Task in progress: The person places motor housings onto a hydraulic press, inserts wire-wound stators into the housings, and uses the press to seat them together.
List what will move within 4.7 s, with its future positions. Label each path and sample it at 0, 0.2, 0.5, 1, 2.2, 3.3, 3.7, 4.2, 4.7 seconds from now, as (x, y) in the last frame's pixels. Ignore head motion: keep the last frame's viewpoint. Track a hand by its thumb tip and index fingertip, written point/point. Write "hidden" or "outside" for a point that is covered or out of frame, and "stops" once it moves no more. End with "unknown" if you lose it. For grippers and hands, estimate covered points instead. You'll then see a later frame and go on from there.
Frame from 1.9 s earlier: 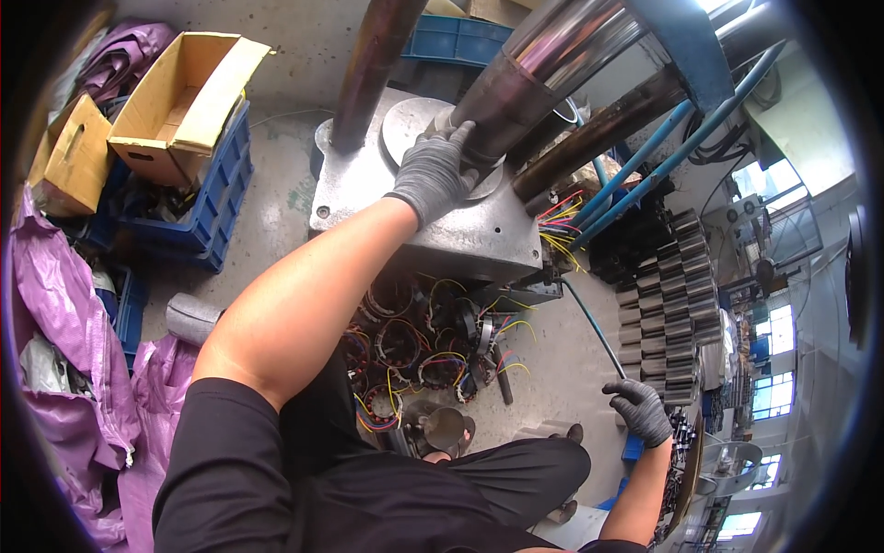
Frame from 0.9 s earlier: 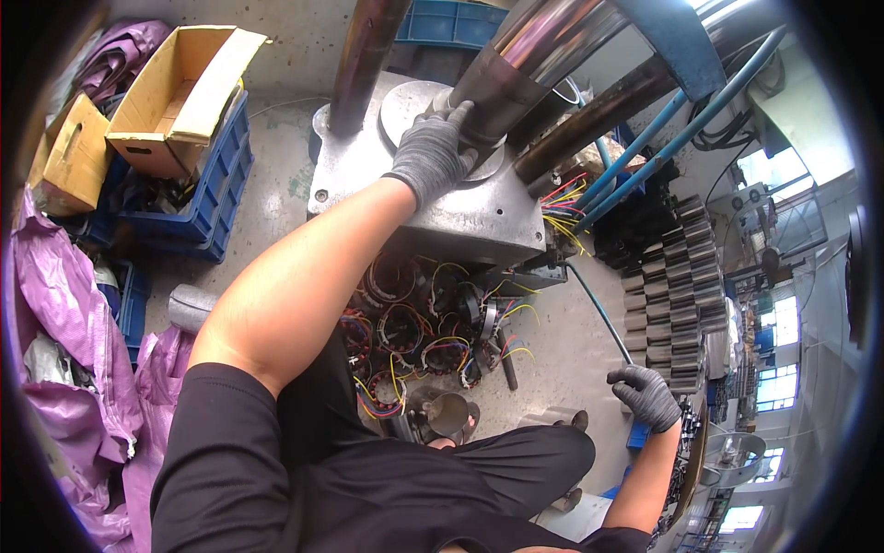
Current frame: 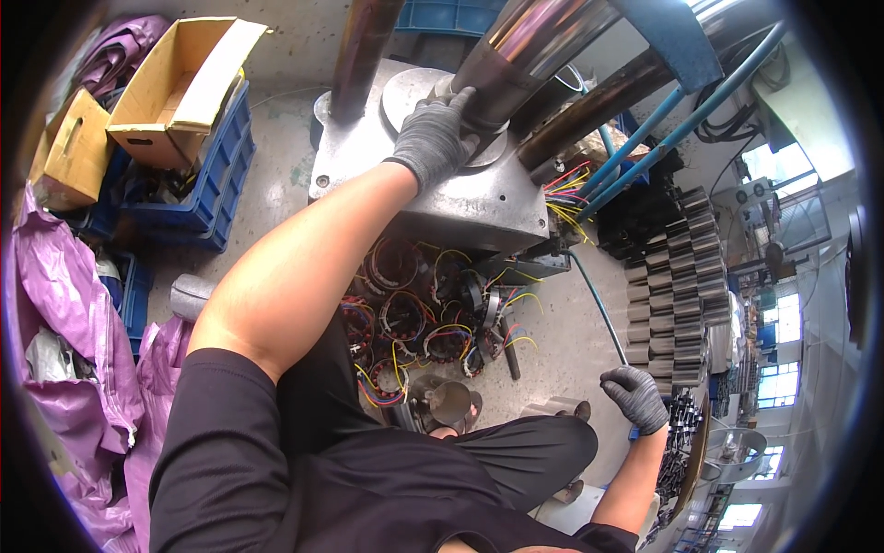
blue press lever with chrome knob: (602, 308) (605, 301) (604, 303) (605, 303) (604, 295) (606, 294) (647, 270) (648, 252) (657, 254)
left hand: (469, 138)/(464, 86) (467, 138)/(462, 86) (468, 136)/(464, 90) (470, 137)/(465, 86) (469, 137)/(467, 89) (470, 136)/(469, 84) (410, 125)/(401, 113) (391, 176)/(383, 160) (404, 174)/(389, 164)
right hand: (607, 387)/(606, 379) (619, 377)/(616, 356) (620, 381)/(612, 370) (625, 375)/(616, 366) (638, 363)/(630, 347) (644, 355)/(637, 339) (726, 256)/(733, 245) (712, 208)/(746, 209) (718, 210)/(723, 217)

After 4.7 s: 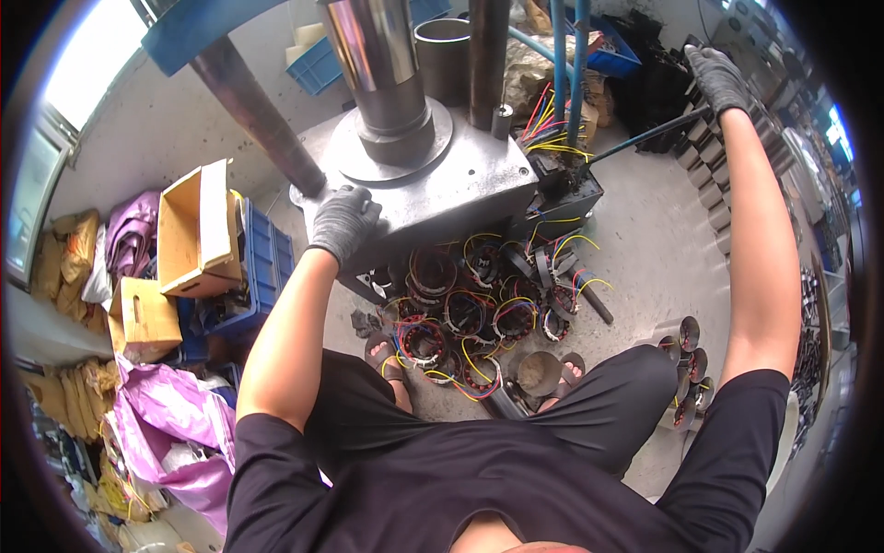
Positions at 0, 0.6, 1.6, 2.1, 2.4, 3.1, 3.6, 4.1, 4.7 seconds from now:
blue press lever with chrome knob: (655, 131) (654, 134) (644, 188) (648, 193) (650, 195) (656, 202) stops
shiny cylindrical motor housing: (370, 39) (370, 39) (370, 39) (371, 41) (387, 41) (516, 228) (511, 228) (511, 227) (543, 297)
dull steel mandrel sleeve: (391, 106) (391, 106) (391, 106) (391, 106) (390, 114) (471, 155) (474, 153) (479, 155) (462, 168)
left hand: (377, 206)/(366, 204) (456, 204)/(450, 182) (548, 261)/(557, 245) (428, 133)/(437, 133) (378, 124)/(413, 116) (445, 156)/(447, 149) (482, 123)/(466, 125) (482, 111)/(461, 120) (446, 96)/(429, 105)
right hand: (685, 45)/(700, 50) (688, 58)/(698, 65) (695, 187)/(701, 170) (334, 24)/(337, 5) (358, 47)/(365, 35) (530, 258)/(514, 217) (549, 245)/(525, 225) (554, 237)/(535, 230) (585, 309)/(560, 282)

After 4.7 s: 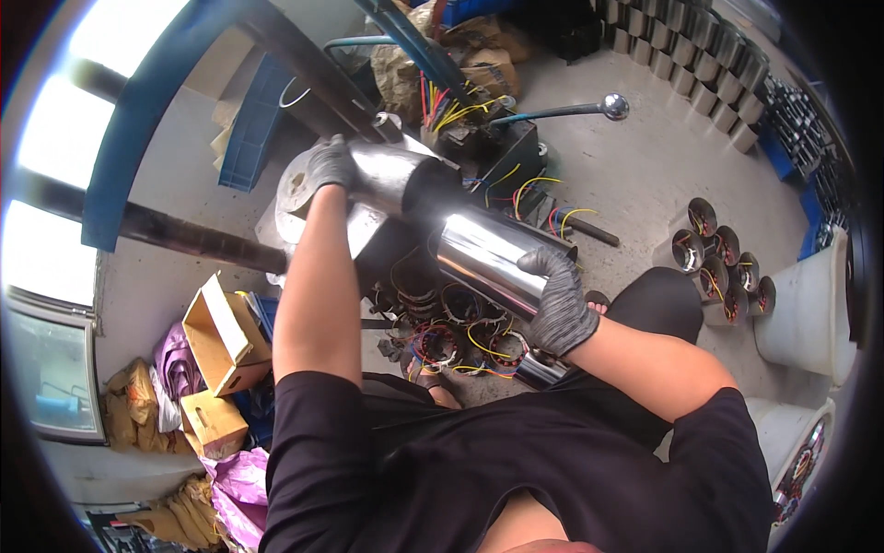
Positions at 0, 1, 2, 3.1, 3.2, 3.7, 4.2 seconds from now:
shiny cylindrical motor housing: (500, 263) (683, 385) (686, 393) hidden hidden hidden hidden
dull steel mandrel sleeve: (395, 180) (391, 166) (366, 178) (379, 197) (389, 191) (385, 178) (390, 169)
left hand: (340, 134)/(337, 147) (318, 143)/(320, 153) (323, 146)/(329, 157) (322, 176)/(317, 163) (325, 185)/(318, 171) (332, 181)/(332, 184) (372, 174)/(394, 171)
right hand: (527, 261)/(502, 243) (667, 350)/(664, 354) (677, 401)/(680, 397) (718, 292)/(720, 288) (705, 250)/(704, 240) (417, 202)/(421, 180) (396, 182)/(394, 167)

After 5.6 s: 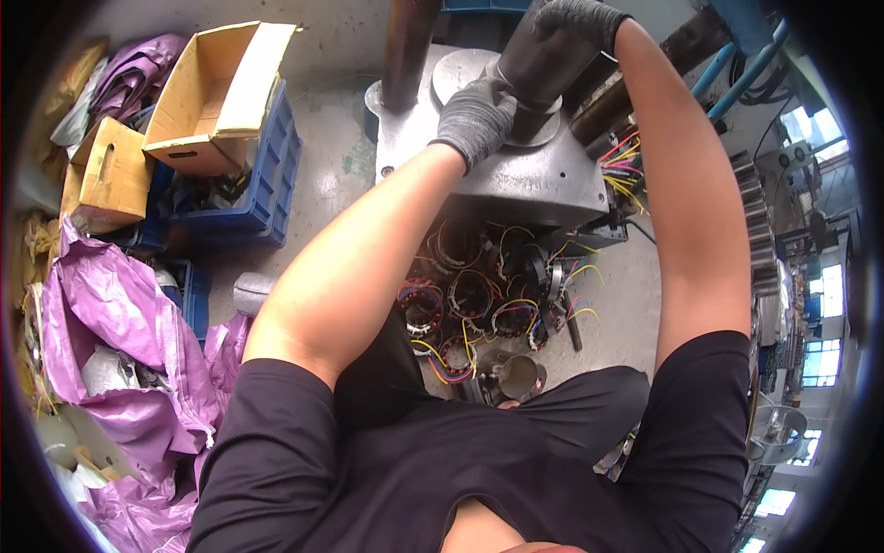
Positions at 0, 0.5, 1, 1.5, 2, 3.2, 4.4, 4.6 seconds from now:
dull steel mandrel sleeve: (541, 58) (544, 96) (538, 95) (532, 95) (549, 52) stops
wire-wound stator with colored leads: (514, 319) (514, 319) (516, 319) (528, 310) (622, 254) (653, 234) (630, 277) (621, 273)
left hand: (516, 96)/(503, 86) (529, 96)/(520, 88) (548, 115)/(541, 103) (559, 147)/(544, 133) (574, 265)/(609, 203) (637, 263)/(604, 232) (614, 264)/(640, 259) (602, 256)/(630, 247)
right hand: (542, 39)/(535, 32) (583, 82)/(586, 66) (515, 318)/(517, 295) (535, 303)/(544, 279) (627, 260)/(632, 238) (654, 281)/(667, 221) (664, 262)/(629, 231) (662, 254)/(620, 225)

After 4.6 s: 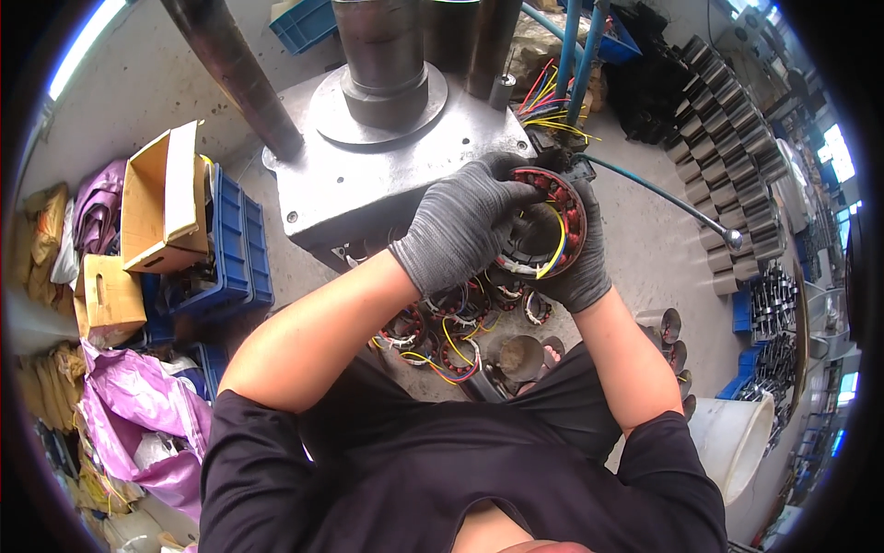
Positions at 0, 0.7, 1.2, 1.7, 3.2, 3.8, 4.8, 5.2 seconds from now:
wire-wound stator with colored leads: (536, 223) (514, 201) (551, 196) (542, 209) (542, 189) outside outside outside
left hand: (507, 213)/(537, 188) (498, 191)/(513, 168) (501, 217)/(520, 137) (497, 248)/(535, 194) (441, 138)/(541, 185) (381, 28)/(360, 13) outside outside
right hand: (594, 179)/(522, 170) (545, 265)/(563, 154) (573, 214)/(569, 163) (562, 221)/(556, 169) (591, 189)/(566, 176) (501, 264)/(501, 234) (502, 294)/(495, 264) (530, 272)/(528, 248)

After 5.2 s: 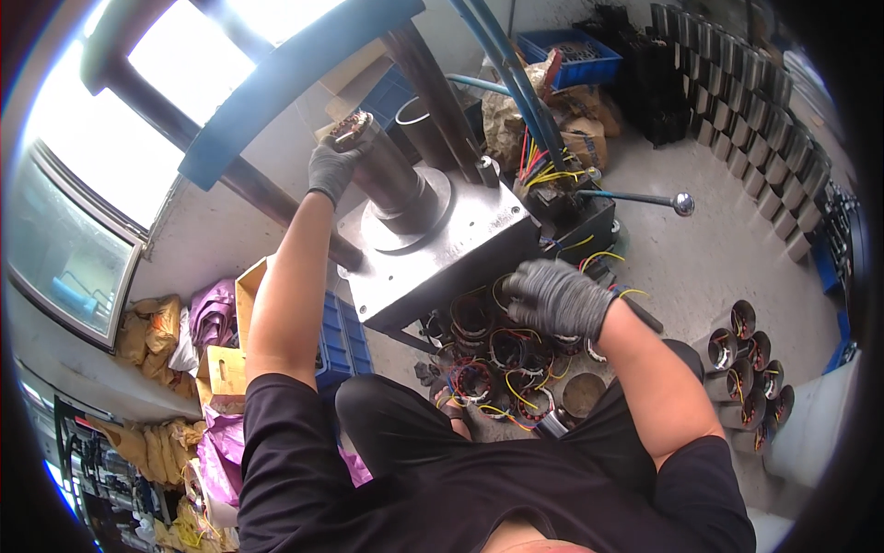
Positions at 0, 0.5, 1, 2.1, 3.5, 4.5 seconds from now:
blue press lever with chrome knob: (631, 196) (638, 193) (619, 185) (595, 149) (598, 160) (624, 170)
shiny cylindrical motor housing: (584, 395) (584, 395) (589, 389) (298, 185) (328, 105) (327, 110)
left hand: (368, 140)/(352, 131) (509, 284)/(505, 262) (564, 403)/(570, 387) (263, 219)/(272, 217) (296, 86)/(295, 102) (356, 171)/(341, 163)
right hand: (518, 308)/(517, 289) (674, 176)/(677, 158) (649, 179)/(659, 159) (599, 105)/(623, 51) (614, 98)/(626, 79) (649, 118)/(650, 70)

